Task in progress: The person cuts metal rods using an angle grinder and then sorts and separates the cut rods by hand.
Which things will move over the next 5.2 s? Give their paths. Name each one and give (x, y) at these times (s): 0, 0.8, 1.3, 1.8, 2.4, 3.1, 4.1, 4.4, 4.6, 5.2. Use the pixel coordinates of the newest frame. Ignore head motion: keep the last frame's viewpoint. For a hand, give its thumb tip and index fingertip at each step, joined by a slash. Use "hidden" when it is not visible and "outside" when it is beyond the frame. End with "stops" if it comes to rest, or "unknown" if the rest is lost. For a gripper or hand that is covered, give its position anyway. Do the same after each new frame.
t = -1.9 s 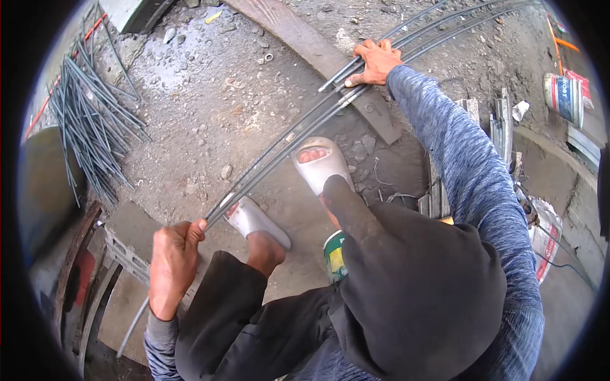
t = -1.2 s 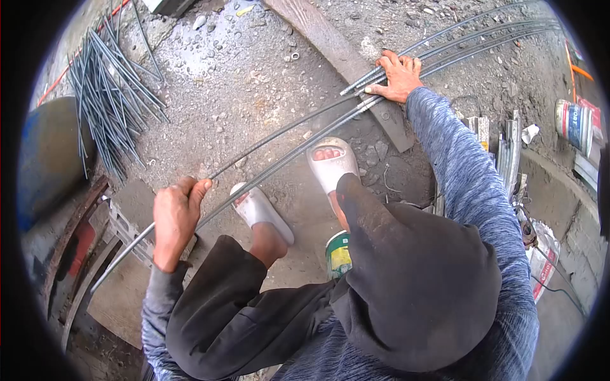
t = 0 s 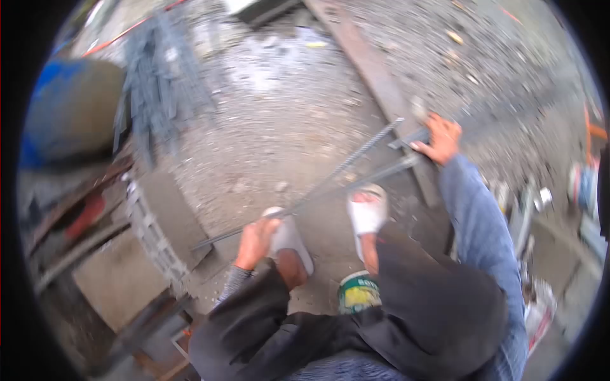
short cut steel rod: (307, 200) (307, 200) (311, 200) (310, 199) (309, 196) (299, 203) (270, 203) (265, 200) (289, 207) (287, 212)
bundle of long steel rods: (488, 120) (487, 117) (494, 115) (490, 117) (491, 115) (495, 117) (505, 114) (500, 115) (500, 114) (495, 113)
left hand: (277, 221)/(276, 225) (249, 181)/(244, 170) (278, 217)/(275, 216) (275, 214)/(269, 218) (279, 209)/(271, 221) (276, 227)/(259, 237) (264, 213)/(254, 213) (267, 206)/(253, 207) (275, 218)/(269, 219) (250, 237)/(249, 255)
right hand: (415, 147)/(426, 122) (429, 138)/(437, 121) (423, 155)/(431, 137) (416, 155)/(428, 130) (415, 153)/(430, 128) (414, 149)/(427, 124) (413, 150)/(431, 130) stops

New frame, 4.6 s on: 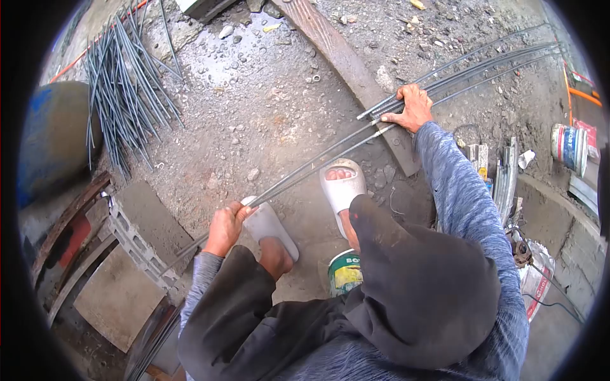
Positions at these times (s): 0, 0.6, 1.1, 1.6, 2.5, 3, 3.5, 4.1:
short cut steel rod: (263, 194) (260, 198) (121, 159) hidden hidden hidden hidden hidden
short cut steel rod: (284, 188) (284, 188) (284, 188) (284, 188) (285, 186) (281, 186) (265, 200) (244, 206)
left hand: (249, 208)/(243, 210) (226, 232)/(228, 249) (125, 139)/(134, 149) (258, 209)/(251, 200) (255, 201)/(253, 211) (242, 209)/(236, 219) (230, 229)/(219, 246) (223, 233)/(205, 244)

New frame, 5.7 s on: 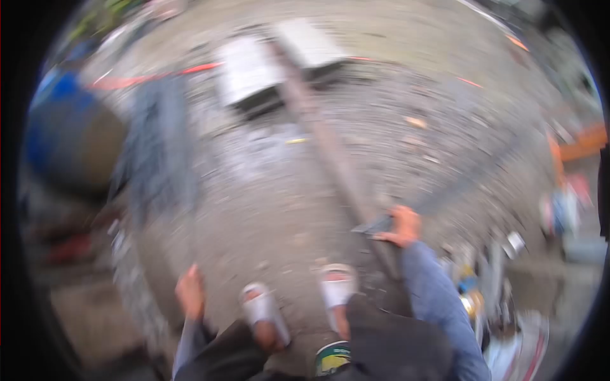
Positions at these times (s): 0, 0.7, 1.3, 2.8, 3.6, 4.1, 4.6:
bundle of long steel rods: (456, 189) (447, 188) (451, 185) (407, 215) (372, 232) (302, 269) (298, 272)
left hand: (196, 268)/(196, 283) (238, 290)/(237, 285) (237, 304)/(236, 300) (294, 284)/(294, 279) (270, 284)/(269, 279) (225, 299)/(217, 298) (243, 295)/(238, 297)
right hand: (380, 237)/(392, 215) (393, 225)/(404, 210) (416, 208)/(408, 211) (292, 274)/(284, 276) (311, 270)/(319, 263) (334, 258)/(340, 251) (336, 260)/(343, 257)

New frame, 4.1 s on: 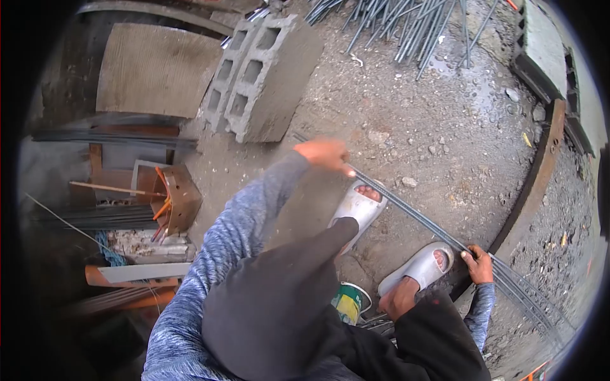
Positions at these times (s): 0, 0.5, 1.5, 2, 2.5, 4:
bundle of long steel rods: (446, 238) (437, 233) (419, 223) (417, 222) (415, 220) (485, 273)
left hand: (352, 177)/(339, 163) (377, 195)/(365, 187) (352, 181)/(345, 175) (350, 178)/(341, 175) (347, 177)/(338, 172) (368, 188)/(348, 179)
right hand: (462, 255)/(467, 252) (457, 254)/(461, 257) (440, 243)/(449, 245) (439, 243)/(447, 246) (437, 240)/(443, 245) (507, 268)/(508, 270)

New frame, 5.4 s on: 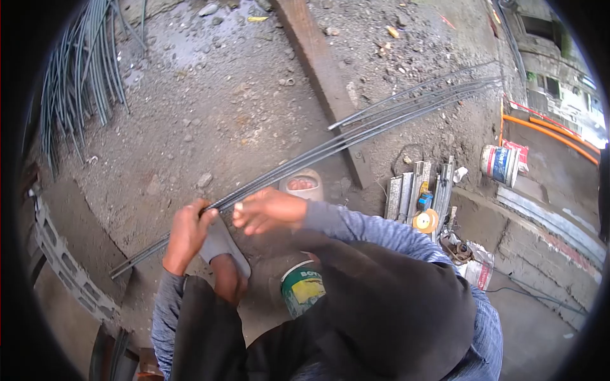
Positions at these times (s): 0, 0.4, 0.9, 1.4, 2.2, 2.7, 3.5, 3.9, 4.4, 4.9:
bundle of long steel rods: (322, 152) (248, 188) (226, 204) (226, 202) (215, 208) (260, 181) (336, 146) (338, 143) (324, 148) (309, 155)
left hand: (216, 213)/(210, 206) (176, 231)/(171, 229) (175, 229)/(170, 228) (171, 229)/(169, 229) (154, 240)/(152, 239) (156, 240)/(149, 247) (164, 239)/(152, 243) (167, 239)/(152, 243) (160, 227)/(149, 225) (217, 191)/(205, 174)
right hand: (241, 200)/(241, 209) (291, 163)/(292, 152) (243, 183)/(249, 177) (260, 175)/(266, 169) (233, 190)/(240, 184) (237, 205)/(242, 189) (388, 106)/(385, 111) (390, 105)/(392, 113) (367, 112)/(368, 120) (263, 161)/(265, 158)

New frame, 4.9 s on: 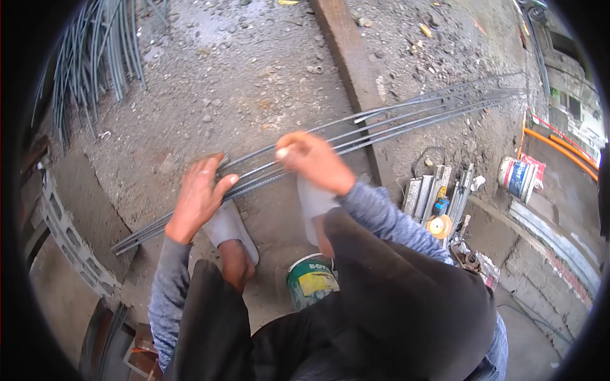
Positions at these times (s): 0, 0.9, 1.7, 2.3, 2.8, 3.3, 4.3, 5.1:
bundle of long steel rods: (334, 148) (309, 154) (251, 177) (232, 186) (227, 188) (233, 185) (301, 156) (301, 156)
white-tipped steel rod: (443, 94) (443, 94) (443, 94) (443, 94) (443, 94) (443, 94) (443, 94) (431, 88)
left hand: (233, 177)/(222, 158) (212, 188)/(207, 189) (188, 201)/(188, 199) (154, 219)/(154, 218) (149, 222)/(148, 221) (179, 216)/(174, 222) (152, 233)/(154, 226) (182, 209)/(178, 198)
right hand: (285, 150)/(287, 147) (289, 153)/(295, 149) (301, 145)/(310, 145) (247, 169)/(255, 165) (238, 173)/(247, 168) (254, 180)/(257, 166) (287, 134)/(289, 119) (369, 110)/(374, 104)

